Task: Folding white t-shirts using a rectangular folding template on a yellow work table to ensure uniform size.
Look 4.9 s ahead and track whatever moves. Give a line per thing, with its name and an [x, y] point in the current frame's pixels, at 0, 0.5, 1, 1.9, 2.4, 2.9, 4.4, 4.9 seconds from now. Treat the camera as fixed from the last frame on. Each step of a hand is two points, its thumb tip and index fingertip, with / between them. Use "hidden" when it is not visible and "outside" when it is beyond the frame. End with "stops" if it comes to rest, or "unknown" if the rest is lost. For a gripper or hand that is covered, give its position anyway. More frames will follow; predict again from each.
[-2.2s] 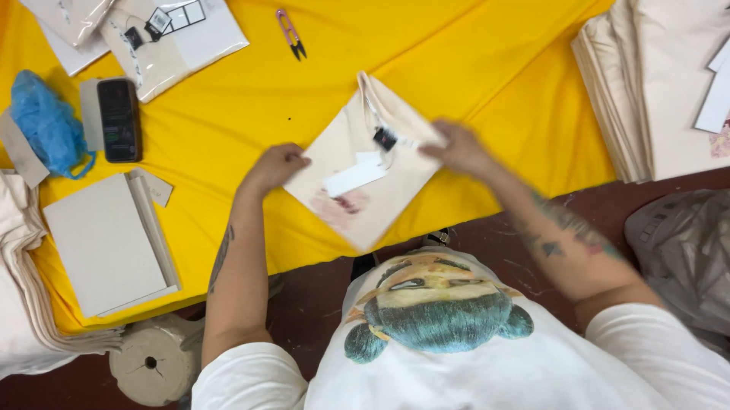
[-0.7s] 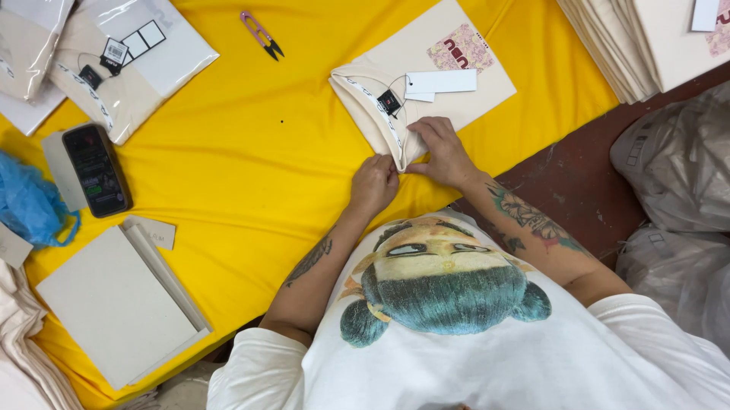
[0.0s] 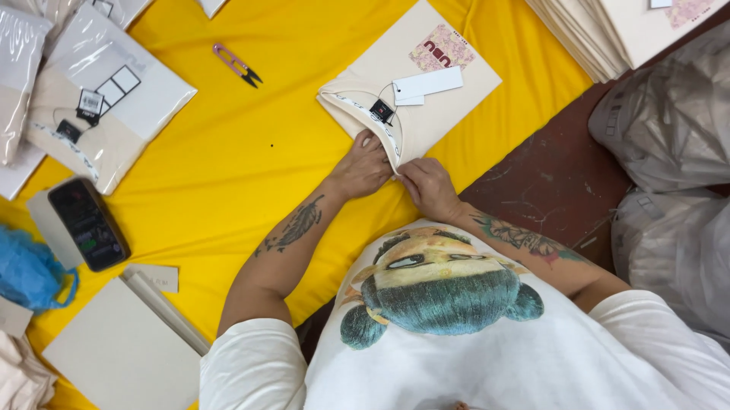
pink thread snips: [237, 65] [237, 65] [237, 65] [242, 60] [234, 77] [289, 78] [250, 95] [257, 89]
left hand: [398, 170]/[390, 169] [353, 136]/[360, 118] [324, 94]/[323, 84] [240, 68]/[251, 59] [233, 80]/[230, 72] [284, 85]/[286, 73] [292, 81]/[296, 59] [316, 107]/[323, 97]
right hand: [400, 176]/[397, 173] [391, 152]/[396, 123] [367, 165]/[360, 130] [341, 89]/[336, 87] [344, 84]/[345, 87] [344, 85]/[344, 90] [357, 162]/[358, 129] [375, 196]/[363, 165]

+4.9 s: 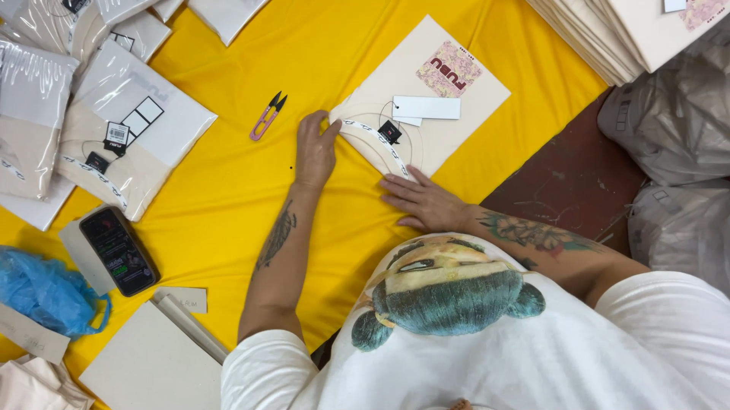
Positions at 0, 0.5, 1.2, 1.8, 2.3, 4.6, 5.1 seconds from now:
folded cream FUBU t-shirt: [420, 102] [432, 103] outside [724, 32] stops
cream t-shirt with white hang tag: [34, 387] [34, 387] [34, 387] [34, 387] outside [287, 221] [384, 147]
left hand: [330, 131]/[336, 121] [384, 148]/[368, 138] outside [357, 144]/[344, 127] outside outside/[47, 404] [180, 191]/[167, 190]
right hand: [393, 218]/[380, 188] [475, 86]/[471, 78] [711, 19]/[695, 15] [509, 162]/[503, 155] [357, 313]/[350, 295] unknown

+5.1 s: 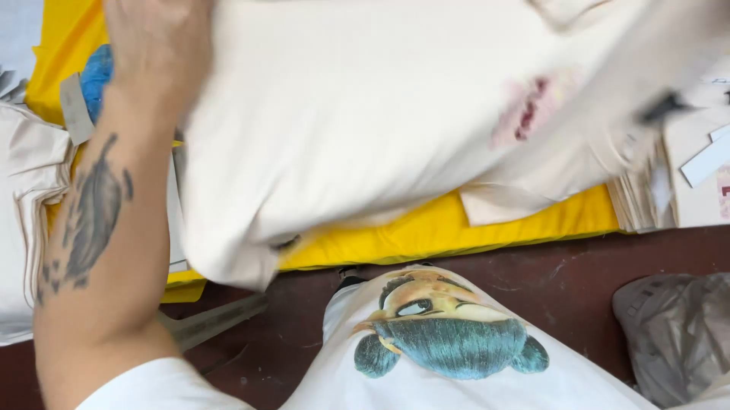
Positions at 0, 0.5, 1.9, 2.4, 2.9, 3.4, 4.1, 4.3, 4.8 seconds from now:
cream t-shirt with white hang tag: [399, 114] [397, 79] [369, 173] stops
grey cardboard folding template: [175, 211] [175, 211] [175, 211] [175, 211] [175, 211] [127, 210] [250, 120] [371, 192] [423, 194]
left hand: [247, 13]/[241, 8] [188, 119]/[188, 116] [243, 257]/[225, 258] [249, 201]/[244, 199] [282, 131]/[272, 115] [177, 197]/[156, 194] [248, 173]/[250, 174] [381, 240]/[388, 225] [439, 156]/[438, 140]

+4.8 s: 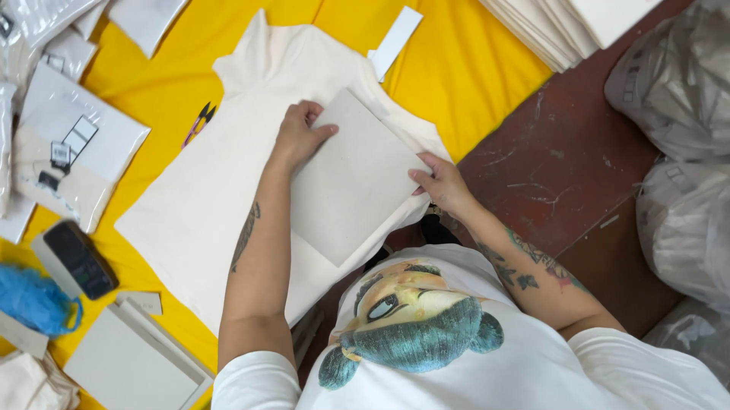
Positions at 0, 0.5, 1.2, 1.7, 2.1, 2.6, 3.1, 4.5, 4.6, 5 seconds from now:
cream t-shirt with white hang tag: [291, 188] [291, 188] [291, 188] [291, 188] [297, 183] [304, 203] [299, 208] [316, 201] [311, 203] [299, 206]
grey cardboard folding template: [348, 177] [356, 146] [353, 146] [355, 144] [356, 142] [353, 194] stops
left hand: [334, 130]/[321, 114] [342, 93]/[333, 84] [343, 89]/[334, 79] [344, 86]/[334, 76] [261, 77]/[219, 51] [332, 158]/[338, 140] [316, 169]/[314, 147] [150, 282]/[150, 283] [148, 279]/[140, 283] [223, 312]/[220, 309]
right hand: [412, 170]/[407, 156] [405, 175]/[406, 159] [345, 141]/[347, 108] [344, 143]/[343, 108] [343, 147]/[343, 106] [346, 135]/[347, 102] [351, 129]/[364, 126] [333, 133]/[350, 115] [333, 131]/[350, 115] [341, 132]/[347, 117]

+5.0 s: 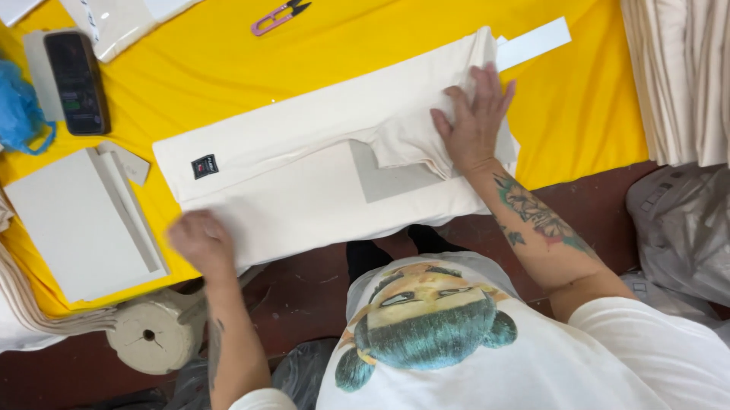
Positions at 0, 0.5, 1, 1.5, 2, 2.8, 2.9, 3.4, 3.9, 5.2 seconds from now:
cream t-shirt with white hang tag: [342, 154] [342, 161] [346, 156] [346, 155] [313, 157] [270, 148] [274, 149] [296, 144] [337, 142] [327, 154]
left hand: [217, 219]/[215, 214] [423, 233]/[418, 226] [384, 133]/[423, 127] [287, 251]/[281, 226] [179, 213]/[185, 213] [166, 182]/[166, 168] [178, 181]/[178, 180] [175, 182]/[167, 173] [389, 109]/[380, 93] [182, 234]/[193, 242]
right hand: [433, 106]/[448, 95] [445, 103]/[446, 103] [441, 137]/[445, 121] [449, 109]/[456, 105] [439, 105]/[449, 102] [440, 100]/[448, 97] [437, 99]/[446, 96] [438, 99]/[447, 98] [451, 99]/[457, 93] [467, 88]/[460, 83]

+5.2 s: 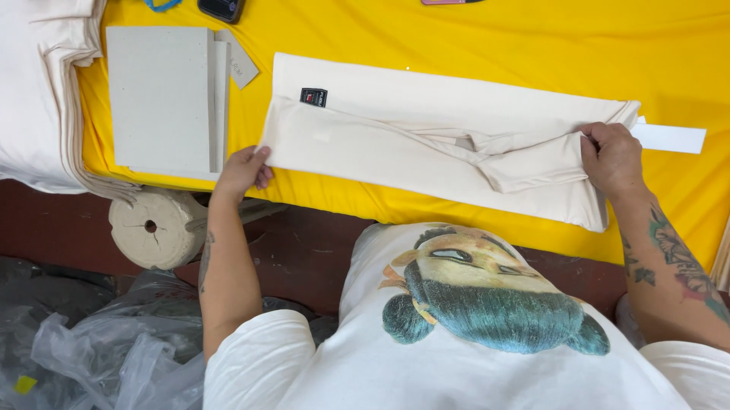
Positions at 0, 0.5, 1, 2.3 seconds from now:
cream t-shirt with white hang tag: [445, 139] [451, 141] [447, 137] [526, 138]
left hand: [267, 147]/[271, 159] [306, 103]/[305, 91] [518, 154]/[492, 148] [562, 148]/[570, 142]
right hand: [586, 140]/[580, 132] [588, 143]/[582, 133] [584, 142]/[581, 136] [588, 159]/[595, 151]

